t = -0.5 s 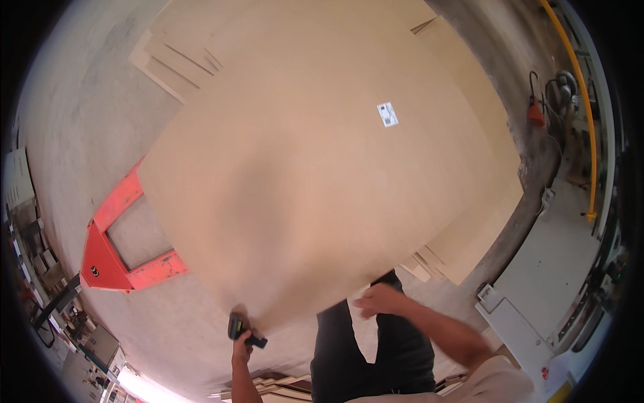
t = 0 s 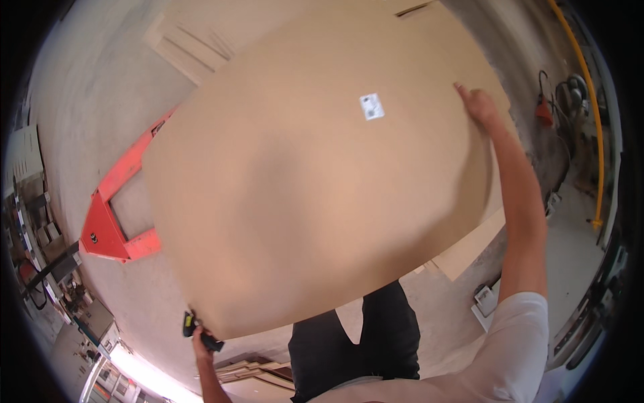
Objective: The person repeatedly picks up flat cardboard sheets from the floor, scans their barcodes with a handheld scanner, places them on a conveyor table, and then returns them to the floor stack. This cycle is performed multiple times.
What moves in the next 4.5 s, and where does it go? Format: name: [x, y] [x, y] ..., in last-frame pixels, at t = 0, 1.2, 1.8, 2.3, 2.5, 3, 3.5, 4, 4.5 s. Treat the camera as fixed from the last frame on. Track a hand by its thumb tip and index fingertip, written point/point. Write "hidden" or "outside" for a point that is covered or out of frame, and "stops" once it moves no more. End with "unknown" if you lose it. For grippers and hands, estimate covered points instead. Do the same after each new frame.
large light wooden panel with barcode label: [317, 171] [543, 309] [596, 242] [608, 192] [615, 188] [606, 180] [607, 182] [607, 163] [615, 170]
black and yellow handheld barcode scanner: [196, 328] outside [592, 203] [604, 150] [615, 154] [622, 192] [622, 191] [616, 137] [611, 117]
left hand: [196, 326]/[204, 333] outside [596, 198]/[590, 195] [604, 152]/[600, 152] [616, 156]/[612, 151] unknown
right hand: [457, 83]/[471, 102] [533, 330]/[524, 332] [573, 289]/[566, 290] [593, 243]/[587, 245] [600, 231]/[600, 236] [606, 220]/[606, 224] [606, 217]/[606, 221] [607, 213]/[608, 216] [607, 211]/[608, 214]

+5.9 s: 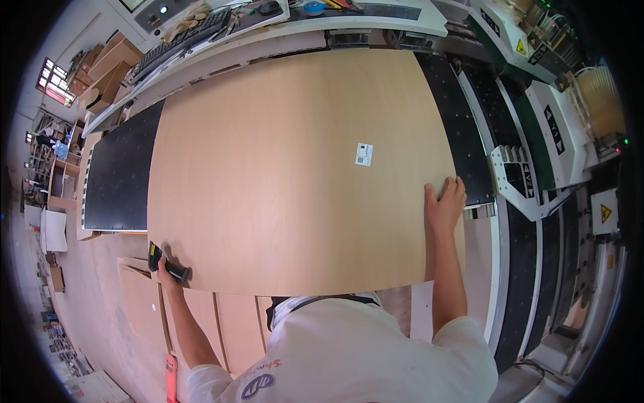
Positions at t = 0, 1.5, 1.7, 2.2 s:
large light wooden panel with barcode label: [300, 173] [338, 149] [352, 150] [354, 146]
black and yellow handheld barcode scanner: [163, 263] [193, 264] [205, 265] [219, 265]
left hand: [162, 256]/[167, 261] [195, 259]/[200, 260] [208, 259]/[213, 260] [220, 260]/[227, 258]
right hand: [432, 187]/[451, 178] [452, 229]/[464, 214] [468, 225]/[475, 214] [481, 224]/[485, 213]

